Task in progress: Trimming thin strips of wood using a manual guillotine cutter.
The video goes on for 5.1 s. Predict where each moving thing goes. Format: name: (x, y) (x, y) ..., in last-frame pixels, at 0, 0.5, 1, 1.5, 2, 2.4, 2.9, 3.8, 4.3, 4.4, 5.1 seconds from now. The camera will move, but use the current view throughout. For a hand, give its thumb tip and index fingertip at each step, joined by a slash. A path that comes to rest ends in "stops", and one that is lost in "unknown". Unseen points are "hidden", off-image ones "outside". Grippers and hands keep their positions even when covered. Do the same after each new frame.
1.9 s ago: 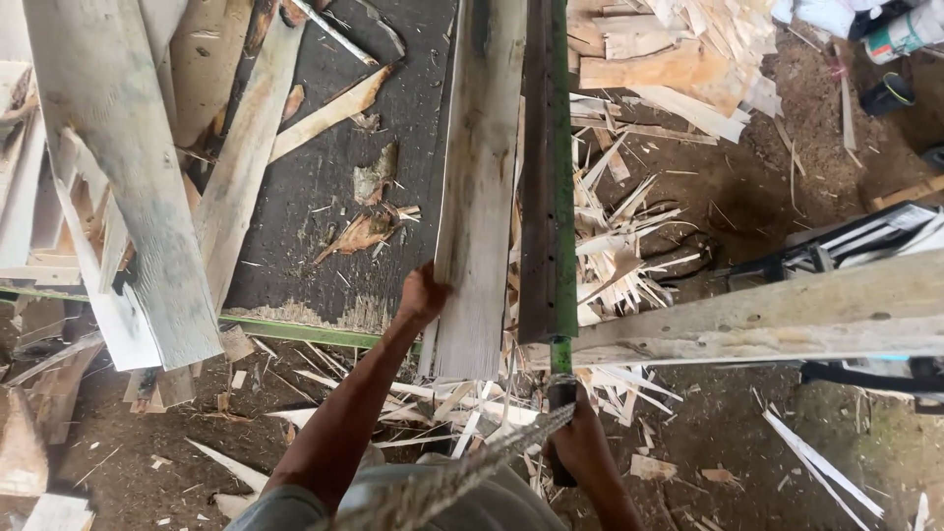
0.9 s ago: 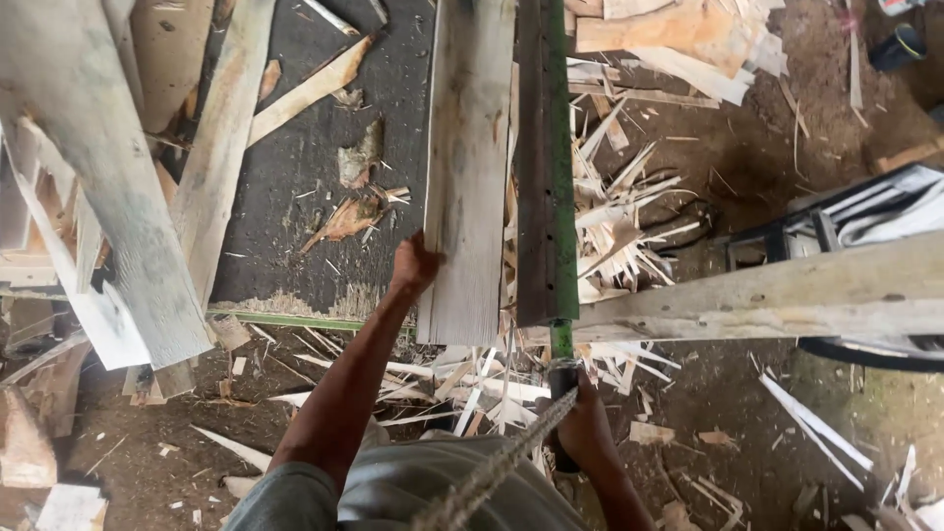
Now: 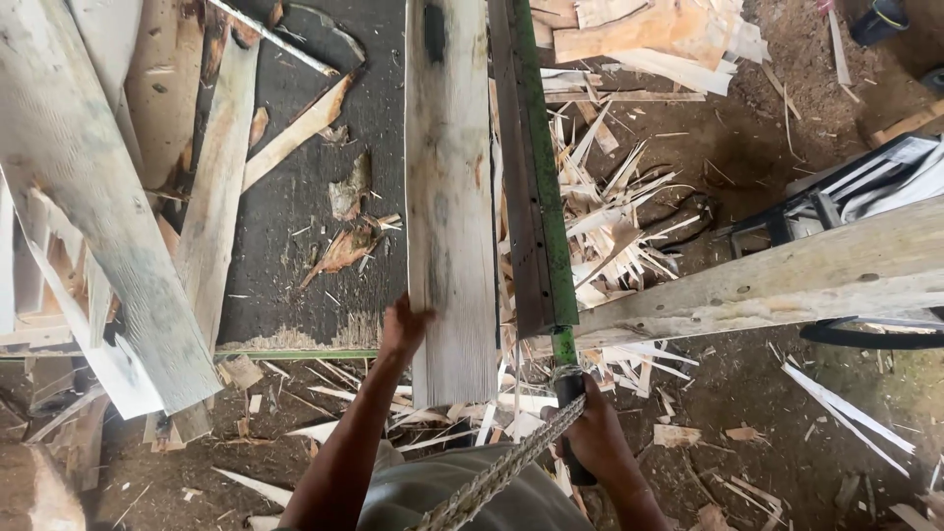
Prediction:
wide wood veneer sheet with dark stains: (448, 184) (439, 189) (452, 184) (399, 205) (411, 202) (412, 208) (439, 223) (417, 212) (447, 227) (446, 227) (457, 230)
left hand: (432, 314)/(427, 301) (417, 335)/(405, 337) (426, 326)/(419, 322) (384, 335)/(373, 323) (396, 341)/(389, 329) (382, 343)/(392, 343) (398, 363)/(351, 333) (450, 326)/(433, 299) (412, 334)/(420, 324) (421, 347)/(414, 310) (443, 388)/(431, 351)
right hand: (545, 407)/(563, 390) (554, 406)/(563, 382) (532, 399)/(547, 372) (543, 398)/(551, 372) (550, 399)/(553, 375) (546, 401)/(552, 379) stops

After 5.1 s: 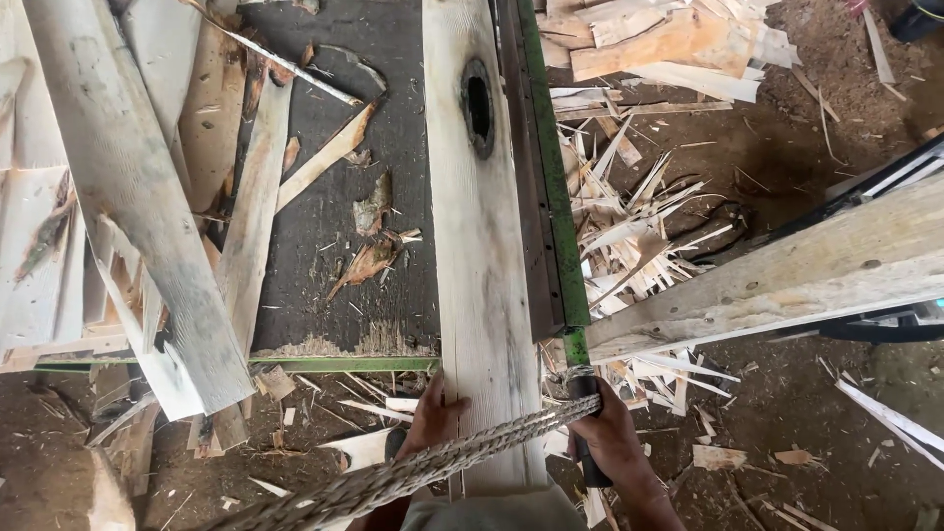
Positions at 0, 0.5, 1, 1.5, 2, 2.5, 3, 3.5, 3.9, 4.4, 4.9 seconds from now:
green guillotine blade arm with black handle: (550, 192) (551, 190) (535, 187) (535, 190) (527, 189) (514, 199) (505, 200) (535, 188) (547, 188) (537, 179) (519, 191)
wide wood veneer sheet with dark stains: (481, 248) (492, 242) (498, 242) (504, 229) (499, 232) (497, 239) (492, 234) (506, 201) (508, 193) (503, 192) hidden
left hand: (468, 399)/(457, 364) (476, 391)/(451, 357) (482, 380)/(487, 356) (498, 347)/(486, 317) (495, 349)/(480, 315) (493, 341)/(479, 313) (499, 340)/(490, 322) (510, 290)/(498, 274) (505, 294)/(483, 252) (499, 287)/(487, 247) (491, 292)/(481, 252)
right hand: (570, 414)/(571, 391) (579, 416)/(579, 389) (575, 413)/(574, 383) (572, 407)/(577, 393) (562, 400)/(576, 387) (548, 402)/(558, 386) (535, 399)/(544, 382) (557, 404)/(570, 388) (564, 402)/(578, 384) (570, 400)/(582, 381) (547, 402)/(558, 385)

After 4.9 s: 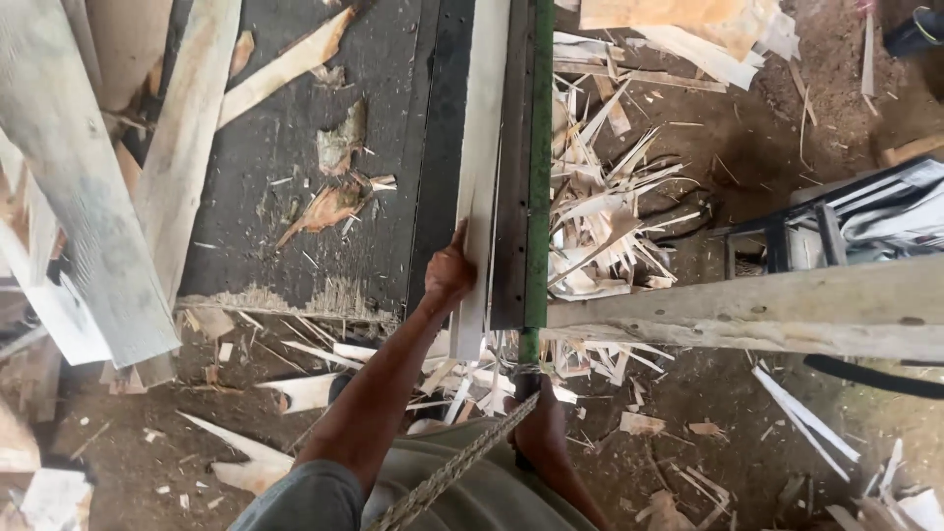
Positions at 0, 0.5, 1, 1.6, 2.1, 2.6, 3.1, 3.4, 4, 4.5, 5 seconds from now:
green guillotine blade arm with black handle: (531, 174) (583, 180) (596, 188) (596, 188) (587, 196) (559, 204) (601, 222) (616, 222) (634, 254) (505, 331) (505, 331)
long narrow pale wood strip: (479, 162) (487, 164) (505, 177) (290, 107) (295, 194) (301, 199) (210, 196) (331, 153) (393, 213) (303, 178) (340, 226)
left hand: (465, 263)/(460, 215) (449, 260)/(455, 257) (482, 225)/(483, 220) (351, 160)/(350, 152) (418, 213)/(406, 208) (434, 218)/(427, 218) (406, 230)/(405, 225) (426, 296)/(421, 294) (408, 315)/(403, 304) (395, 298)/(368, 259) (382, 309)/(375, 288)
right hand: (508, 398)/(522, 379) (566, 410)/(540, 379) (459, 412)/(470, 382) (546, 349)/(564, 328) (537, 430)/(563, 370) (521, 414)/(546, 380) (540, 424)/(550, 387) (536, 423)/(548, 389) (525, 412)/(540, 385) (443, 416)/(447, 376) (451, 396)/(451, 379)

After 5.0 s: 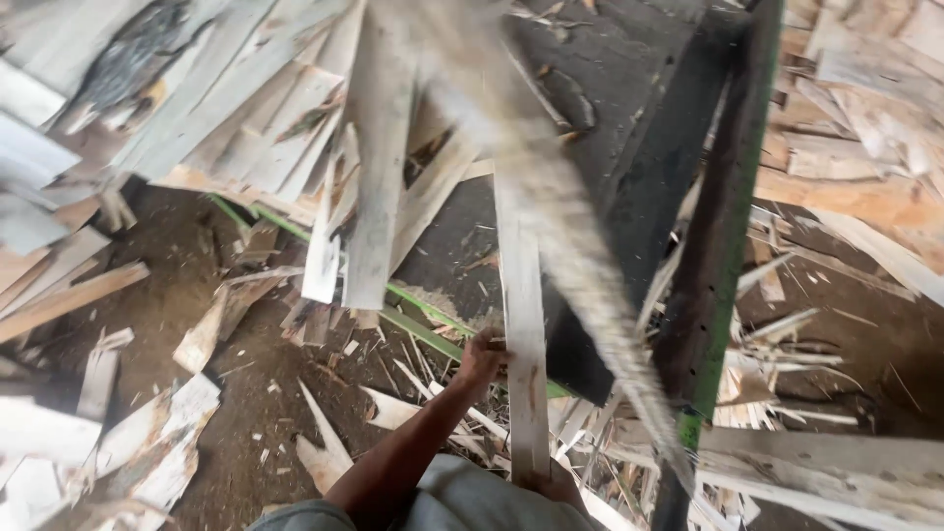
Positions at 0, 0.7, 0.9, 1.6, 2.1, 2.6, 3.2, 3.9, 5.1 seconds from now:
green guillotine blade arm with black handle: (723, 251) (723, 251) (723, 251) (723, 251) (723, 251) (723, 251) (723, 251) (723, 251) (851, 325)
wide wood veneer sheet with dark stains: hidden hidden hidden (628, 333) (636, 326) (629, 317) (722, 296) (773, 241) (519, 282)
long narrow pale wood strip: (521, 273) outside hidden hidden hidden hidden hidden hidden hidden
left hand: (511, 356)/(510, 338) (179, 320)/(189, 308) (377, 332)/(376, 323) (534, 360)/(537, 356) (418, 425)/(418, 415) (418, 428)/(415, 417) (462, 387)/(461, 371) (705, 262)/(703, 261) (431, 355)/(433, 333)
right hand: (527, 475)/(529, 461) (360, 374)/(361, 332) (436, 422)/(433, 402) (538, 450)/(533, 443) (559, 441)/(546, 433) (557, 422)/(561, 425) (660, 419)/(662, 419) (658, 426)/(648, 403) (714, 481)/(705, 455)

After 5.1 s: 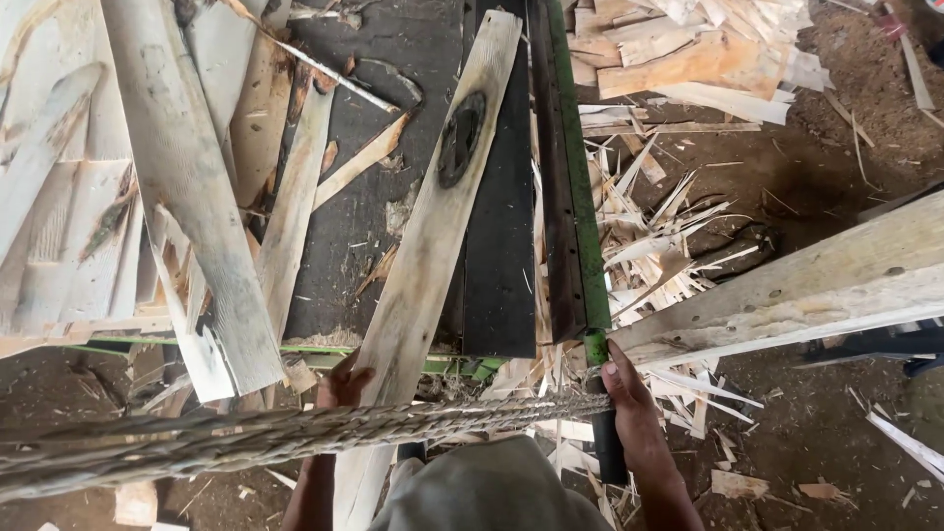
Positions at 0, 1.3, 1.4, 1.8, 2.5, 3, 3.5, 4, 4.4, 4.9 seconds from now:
green guillotine blade arm with black handle: (571, 199) (580, 225) (587, 219) (574, 241) (586, 229) (586, 211) (580, 204) (587, 225) stops
wide wood veneer sheet with dark stains: (422, 265) (424, 271) (429, 277) (428, 280) (420, 276) (372, 283) (427, 220) (497, 244) (492, 246) (503, 237)
left hand: (372, 371)/(366, 350) (351, 246)/(344, 238) (350, 251)/(343, 245) (347, 268)/(339, 258) (356, 253)/(348, 244) (326, 273)/(316, 264) (397, 243)/(397, 241) (477, 364)/(456, 344) (478, 370)/(466, 371) (489, 350)/(476, 334)
right hand: (611, 361)/(610, 340) (586, 421)/(610, 371) (605, 416)/(623, 365) (577, 424)/(600, 387) (612, 413)/(617, 388) (604, 418)/(611, 388) (594, 424)/(605, 393) stops

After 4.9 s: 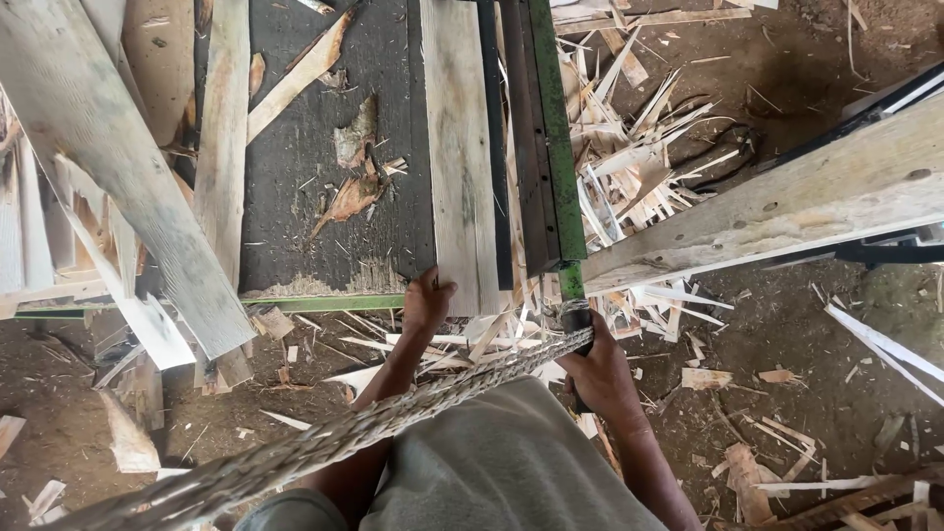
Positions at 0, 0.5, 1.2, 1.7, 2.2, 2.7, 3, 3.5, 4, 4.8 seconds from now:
green guillotine blade arm with black handle: (547, 136) (545, 141) (537, 143) (533, 144) (532, 144) (528, 147) (528, 142) (537, 108) (550, 86) (537, 143)
wide wood veneer sheet with dark stains: (460, 159) (484, 144) (490, 129) (485, 129) (484, 129) (488, 127) (469, 128) (428, 139) outside hidden
left hand: (454, 283)/(440, 266) (481, 269)/(457, 228) (498, 239)/(471, 198) (494, 240)/(468, 200) (494, 237)/(470, 196) (489, 238)/(469, 198) (464, 252)/(440, 219) (438, 295)/(455, 286) (22, 369)/(51, 333) (453, 261)/(441, 239)
right hand: (559, 353)/(572, 322) (566, 357)/(578, 319) (557, 358)/(574, 312) (557, 363)/(576, 311) (556, 360)/(576, 313) (539, 353)/(549, 329) (542, 360)/(555, 329) (544, 350)/(555, 328) (579, 331)/(588, 297) (511, 321)/(497, 317)

